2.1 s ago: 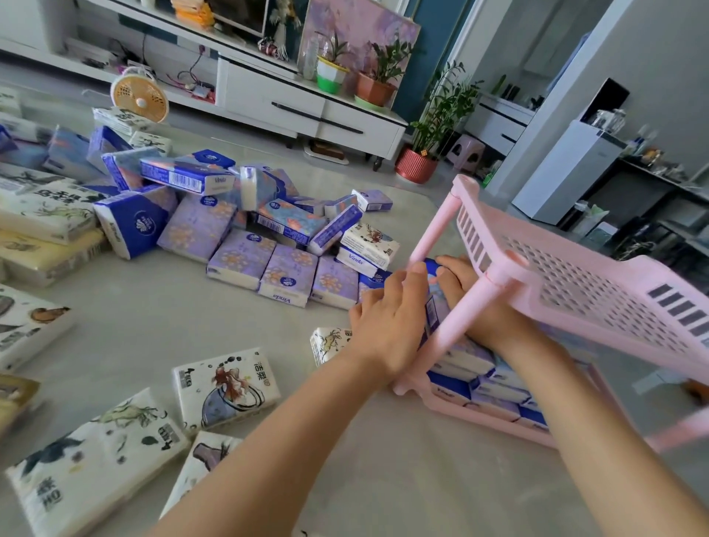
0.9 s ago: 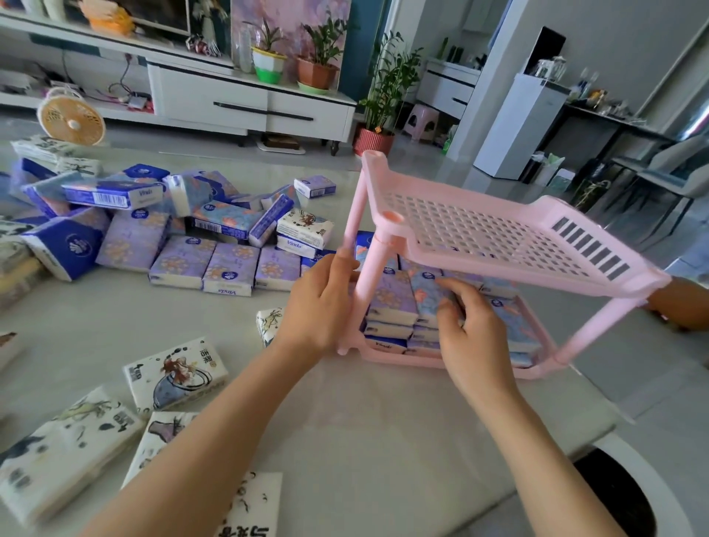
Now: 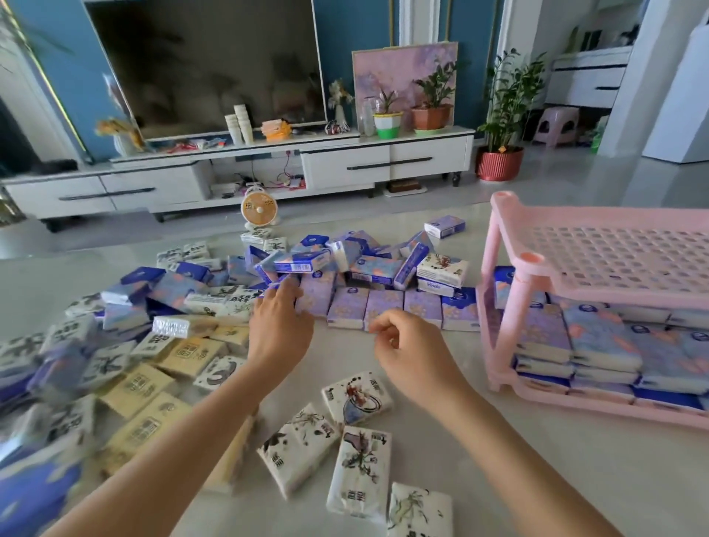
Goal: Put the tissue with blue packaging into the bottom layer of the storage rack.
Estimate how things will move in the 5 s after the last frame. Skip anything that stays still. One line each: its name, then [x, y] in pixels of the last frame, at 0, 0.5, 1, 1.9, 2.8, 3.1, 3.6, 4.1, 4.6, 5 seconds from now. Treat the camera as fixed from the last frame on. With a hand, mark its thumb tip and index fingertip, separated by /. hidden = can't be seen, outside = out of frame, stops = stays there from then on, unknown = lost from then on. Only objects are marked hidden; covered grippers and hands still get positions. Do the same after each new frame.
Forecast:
purple floral tissue pack: [348, 307] [348, 307] [349, 306] [524, 470] [702, 352] [674, 347] [666, 340] stops
purple floral tissue pack: [383, 306] [383, 306] [375, 309] [648, 389] outside outside outside outside stops
left hand: [302, 310]/[300, 291] [364, 310]/[324, 306] [363, 310]/[327, 303] [550, 520]/[499, 431] outside/[655, 348] [694, 395]/[635, 354] [622, 396]/[630, 371] [636, 390]/[621, 343] [601, 352]/[549, 297] [591, 357]/[545, 302]
right hand: [380, 331]/[365, 322] [375, 334]/[377, 288] [360, 331]/[367, 288] [614, 424]/[647, 428] outside outside outside outside outside outside

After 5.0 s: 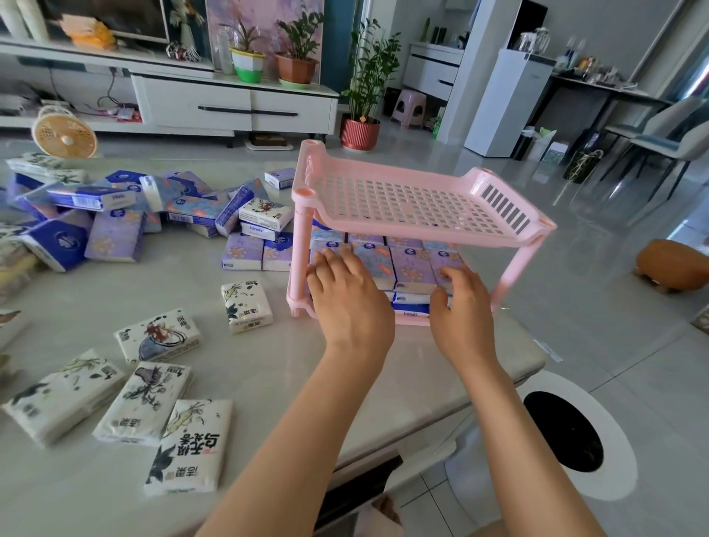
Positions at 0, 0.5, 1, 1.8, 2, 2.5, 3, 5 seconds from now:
pink two-tier storage rack: [412, 230] [412, 230] [412, 230] [412, 230] [425, 231] [426, 235] [415, 253] [421, 257]
white tissue pack with black leaves and lettering: [191, 445] [191, 445] [191, 445] [305, 356] [372, 316] [374, 285] [342, 277] [265, 275]
left hand: [363, 281]/[336, 239] [340, 287]/[355, 284] [101, 401]/[142, 383] [197, 316]/[221, 286] [293, 297]/[302, 253] [299, 312]/[313, 280] [332, 365]/[359, 345] [291, 292]/[265, 248]
right hand: [444, 290]/[442, 271] [371, 302]/[356, 300] [229, 314]/[218, 305] [256, 425]/[287, 329] [332, 356]/[353, 303] [385, 273]/[376, 255] [378, 280]/[373, 269] unknown

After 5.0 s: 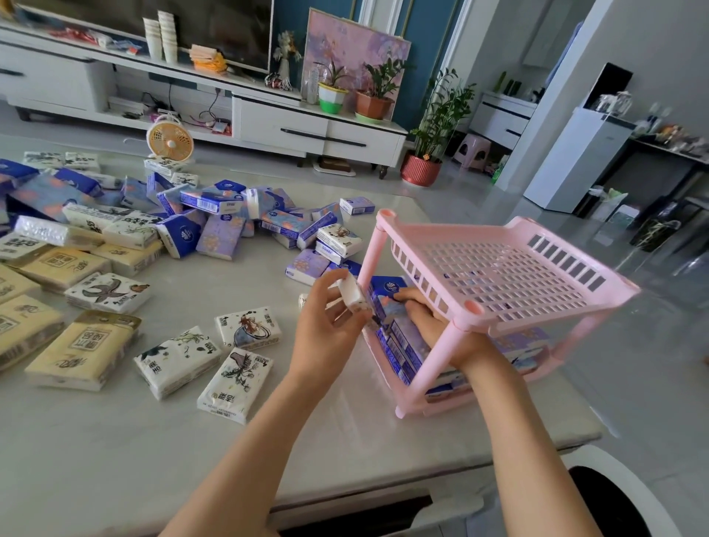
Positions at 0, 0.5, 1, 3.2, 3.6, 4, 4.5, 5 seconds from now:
white tissue pack with black leaves and lettering: [351, 293] [379, 304] [378, 309] [384, 309] stops
white tissue pack with purple vase print: [236, 384] [236, 384] [236, 384] [399, 329] [397, 344] [400, 345] [398, 334] [334, 284]
left hand: [368, 312]/[357, 270] [380, 323]/[376, 280] [379, 339]/[363, 286] [408, 355]/[405, 312] [410, 355]/[397, 327] [420, 364]/[406, 335] [425, 329]/[377, 280] [450, 349]/[394, 297]

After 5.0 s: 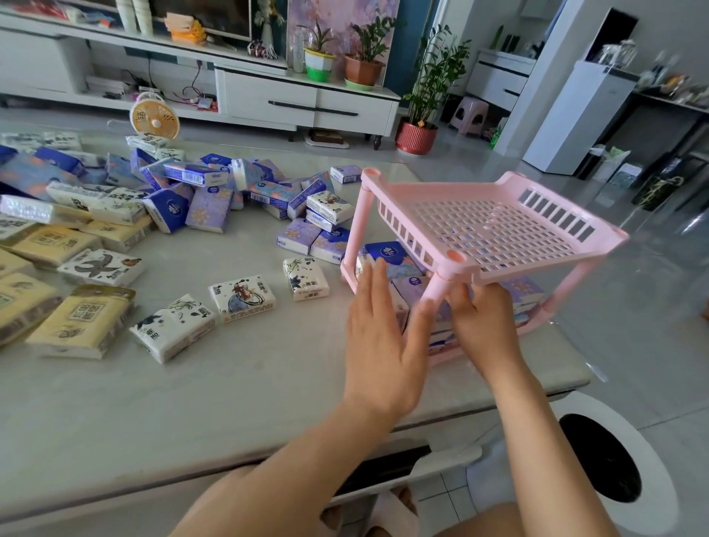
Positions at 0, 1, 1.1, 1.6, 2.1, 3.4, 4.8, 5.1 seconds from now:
pink two-tier storage rack: [479, 255] [462, 262] [432, 251] stops
white tissue pack with green floral print: [173, 327] [173, 327] [173, 327] [173, 327] [177, 323] [528, 331] [516, 329] [498, 325]
white tissue pack with teacup print: [241, 297] [241, 297] [241, 297] [241, 297] [251, 319] [512, 318] [487, 300] [494, 309]
left hand: [432, 296]/[381, 255] [317, 275]/[281, 246] [311, 272]/[277, 247] [225, 327]/[197, 268] [208, 330]/[197, 270] [478, 351]/[505, 307] [487, 352]/[493, 294] [476, 347]/[481, 291]
right hand: [456, 274]/[438, 276] [413, 281]/[386, 279] [377, 281]/[351, 283] [250, 300]/[219, 251] [245, 330]/[217, 269] [528, 337]/[557, 300] [486, 303]/[496, 277] [492, 311]/[498, 268]

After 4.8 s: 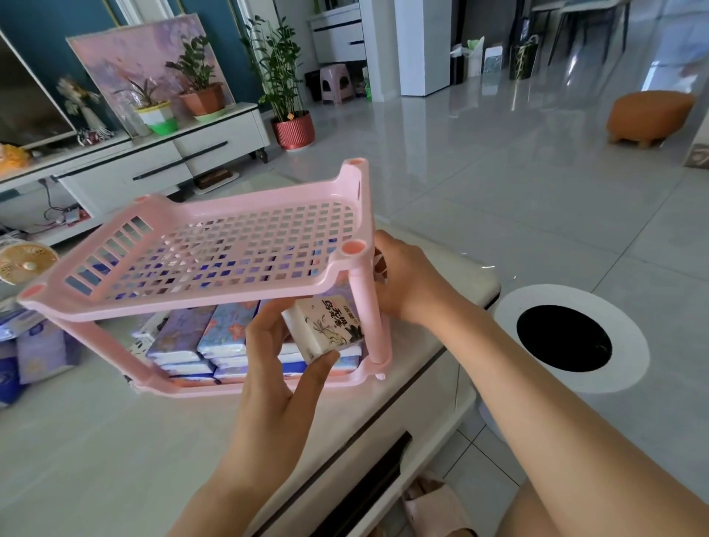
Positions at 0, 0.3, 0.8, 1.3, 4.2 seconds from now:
white tissue pack with green floral print: [325, 326] [318, 326] [328, 321] [341, 306] [360, 325]
white tissue pack with teacup print: [379, 266] [386, 272] [388, 278] hidden hidden
left hand: [332, 355]/[304, 294] [331, 351]/[298, 294] [345, 341]/[318, 290] [350, 320]/[346, 270] [304, 275]/[313, 251]
right hand: [357, 279]/[354, 248] [365, 284]/[346, 241] [363, 282]/[348, 245] [365, 278]/[350, 245] [397, 284]/[364, 254]

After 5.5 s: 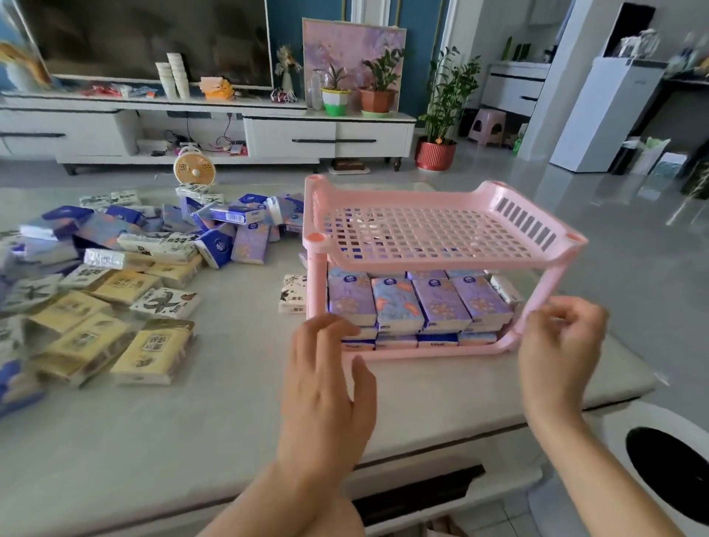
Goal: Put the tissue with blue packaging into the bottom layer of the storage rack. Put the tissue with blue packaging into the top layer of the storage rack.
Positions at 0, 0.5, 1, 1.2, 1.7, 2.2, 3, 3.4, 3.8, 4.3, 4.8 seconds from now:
dark blue and purple tissue pack: [215, 246] [215, 246] [215, 246] [215, 246] [215, 246] [215, 246] [215, 246] [224, 233] [180, 204] [220, 80] [360, 211]
light blue tissue pack with dark blue sides: [238, 214] [238, 214] [238, 214] [238, 214] [238, 214] [238, 214] [238, 214] [237, 213] [217, 192] [330, 36] [396, 211]
left hand: [350, 346]/[355, 322] [387, 393]/[397, 356] [403, 401]/[396, 367] [397, 396]/[402, 363] [167, 413]/[179, 380] outside [177, 239]/[183, 216] [232, 237]/[210, 224] [194, 205]/[175, 176] [244, 55]/[238, 54] [366, 185]/[367, 175]

